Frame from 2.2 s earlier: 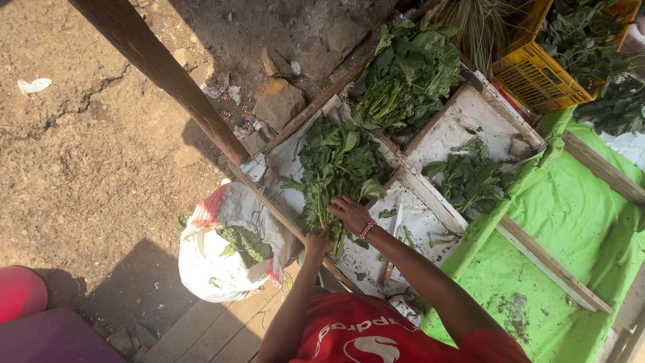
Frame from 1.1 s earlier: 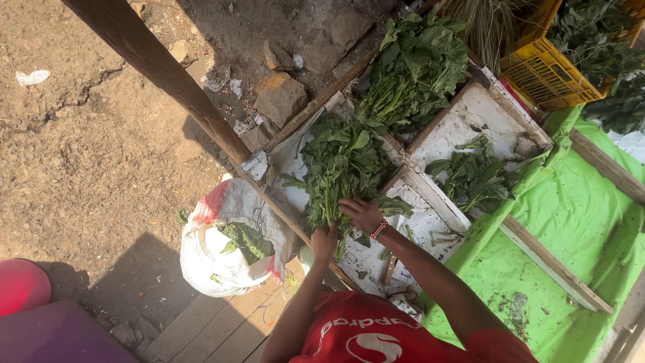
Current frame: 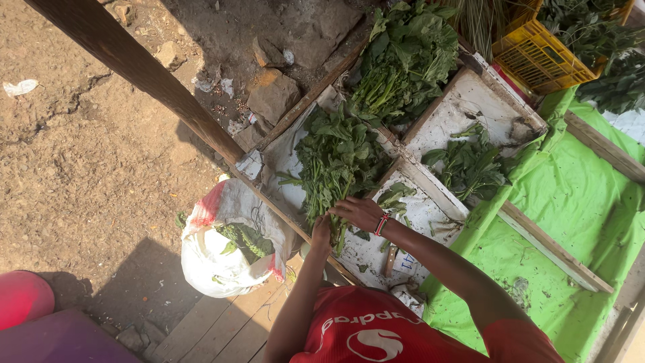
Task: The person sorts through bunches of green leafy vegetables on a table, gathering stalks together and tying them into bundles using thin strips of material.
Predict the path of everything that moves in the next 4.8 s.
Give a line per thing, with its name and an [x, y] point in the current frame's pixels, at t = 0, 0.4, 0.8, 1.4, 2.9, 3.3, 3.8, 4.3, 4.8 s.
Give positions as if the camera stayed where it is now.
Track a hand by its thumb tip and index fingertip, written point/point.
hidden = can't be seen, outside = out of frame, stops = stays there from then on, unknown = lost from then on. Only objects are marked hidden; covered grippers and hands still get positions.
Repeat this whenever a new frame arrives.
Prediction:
small bunch of leafy greens: [393, 198] [391, 195] [391, 191] [398, 209] [367, 227] [398, 205] [386, 197] [388, 201] [395, 236]
left hand: [326, 212]/[331, 216] [330, 211]/[333, 213] [333, 211]/[338, 212] [343, 202]/[338, 208] [315, 189]/[327, 192] [326, 196]/[329, 205] [332, 204]/[331, 215] [331, 208]/[330, 216] [317, 188]/[318, 199]
right hand: [347, 220]/[332, 209] [348, 217]/[332, 207] [349, 218]/[340, 214] [355, 224]/[350, 219] [367, 212]/[373, 216] [352, 220]/[355, 195] [350, 220]/[345, 213] [351, 230]/[346, 227] [348, 248]/[343, 241]

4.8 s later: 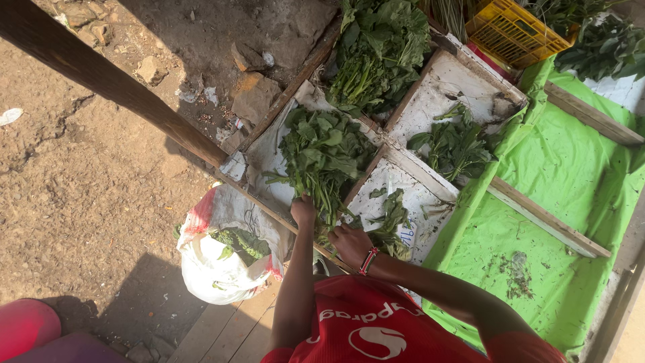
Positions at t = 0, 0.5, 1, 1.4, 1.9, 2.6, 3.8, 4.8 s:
small bunch of leafy greens: [387, 226] [388, 182] [361, 190] [383, 229] [384, 207] [400, 203] [399, 221] [382, 207]
long thick leafy stalks: hidden hidden hidden hidden [306, 162] [306, 134] [292, 131] [314, 164]
left hand: [306, 188]/[308, 199] [323, 200]/[324, 210] [317, 203]/[321, 215] [310, 197]/[320, 199] [300, 191]/[310, 191] [311, 197]/[312, 192] [299, 199]/[299, 199] [319, 214]/[316, 217]
right hand: [342, 243]/[337, 237] [349, 213]/[341, 199] [340, 221]/[339, 213] [338, 216]/[345, 216] [424, 179]/[411, 182] [458, 173]/[449, 181] [426, 183]/[427, 189] [344, 210]/[340, 201]

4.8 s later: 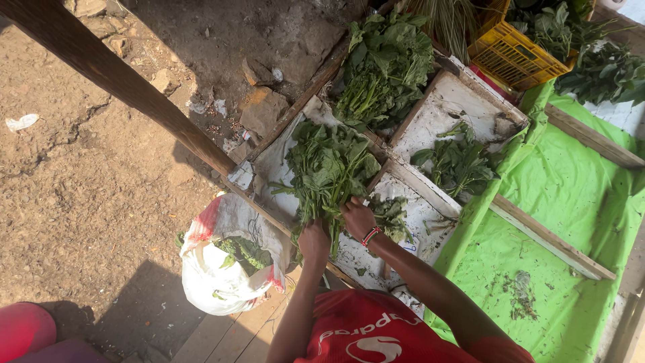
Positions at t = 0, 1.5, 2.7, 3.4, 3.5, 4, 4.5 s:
small bunch of leafy greens: [386, 216] [377, 201] [344, 197] [292, 235] [274, 234] [261, 234] [286, 220]
long thick leafy stalks: [321, 171] [314, 146] [308, 161] stops
left hand: [324, 221]/[321, 224] [304, 210]/[299, 211] [359, 220]/[360, 222] [306, 234]/[309, 243] [288, 237]/[290, 249] [278, 239]/[281, 249] [293, 228]/[299, 233]
right hand: [349, 218]/[345, 208] [405, 180]/[400, 182] [346, 248]/[352, 226] [336, 270]/[338, 263] [336, 255]/[338, 251] [319, 250]/[314, 247] [340, 214]/[335, 219]

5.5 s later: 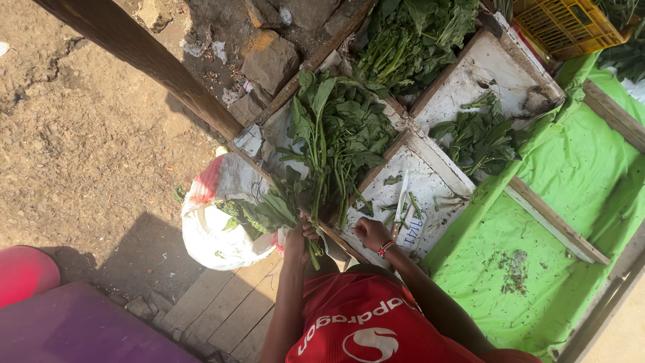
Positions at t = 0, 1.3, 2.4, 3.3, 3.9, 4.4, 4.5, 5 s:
small bunch of leafy greens: [290, 208] [328, 181] [333, 183] [352, 172] [405, 79] [417, 47] [413, 51] [379, 116]
left hand: [301, 216]/[306, 217] [339, 195]/[339, 205] [350, 205]/[351, 211] [364, 202]/[361, 209] [402, 120]/[391, 128] [418, 75]/[414, 84] [417, 77]/[416, 84] [376, 130]/[377, 130]
right hand: [351, 229]/[357, 228] [383, 183]/[379, 188] [355, 230]/[357, 226] [391, 227]/[390, 225] [445, 122]/[443, 118] [489, 17]/[490, 17] [487, 5]/[492, 6] outside

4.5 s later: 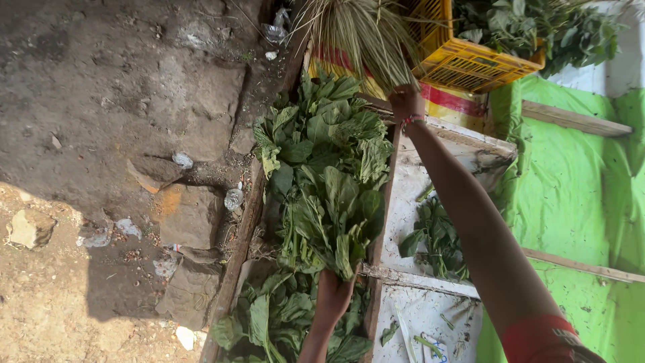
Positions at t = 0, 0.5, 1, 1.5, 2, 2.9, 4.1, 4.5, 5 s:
small bunch of leafy greens: [337, 224] [333, 266] [314, 252] [361, 276] [371, 342] [370, 324] [367, 318] stops
bundle of dry straw strips: [355, 25] [374, 38] [369, 33] [450, 110] [470, 221] [466, 234] stops
left hand: [356, 264]/[359, 266] [338, 296]/[339, 285] [339, 290]/[332, 277] [377, 313]/[374, 318] outside [381, 357]/outside [386, 349]/[378, 360] [389, 354]/[380, 362] [391, 355]/[382, 354]
right hand: [391, 93]/[396, 90] [361, 49]/[354, 55] outside [477, 264]/[495, 250] outside/[432, 353] [475, 320]/[471, 311] [410, 324]/[400, 321] [423, 312]/[418, 297] [432, 305]/[427, 302]

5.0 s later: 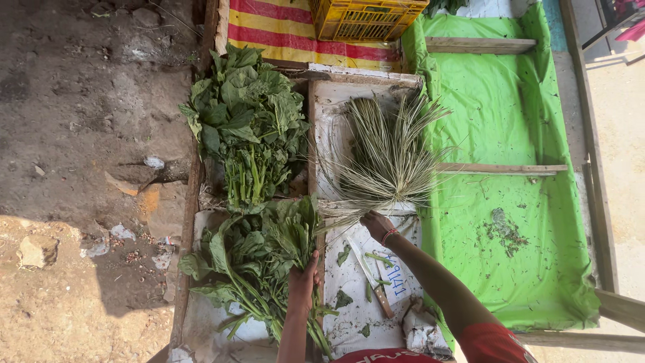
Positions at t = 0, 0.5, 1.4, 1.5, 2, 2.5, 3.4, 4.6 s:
small bunch of leafy greens: [294, 234] [312, 183] [312, 197] [307, 203] [265, 239] [218, 288] [186, 305] [285, 212]
bundle of dry straw strips: [389, 163] [384, 169] [379, 165] [376, 167] [365, 174] [369, 161] [391, 157] [377, 175]
left hand: [316, 254]/[315, 260] [341, 207]/[340, 212] [338, 224]/[343, 231] [333, 228]/[337, 237] [292, 273]/[293, 283] [228, 314]/[232, 318] [199, 310]/[203, 296] [322, 239]/[319, 229]
right hand: [364, 223]/[360, 221] [356, 208]/[350, 204] [373, 177]/[366, 179] [370, 175]/[364, 181] [365, 178]/[360, 184] [379, 165]/[372, 169] [401, 162]/[391, 158] [380, 188]/[377, 193]

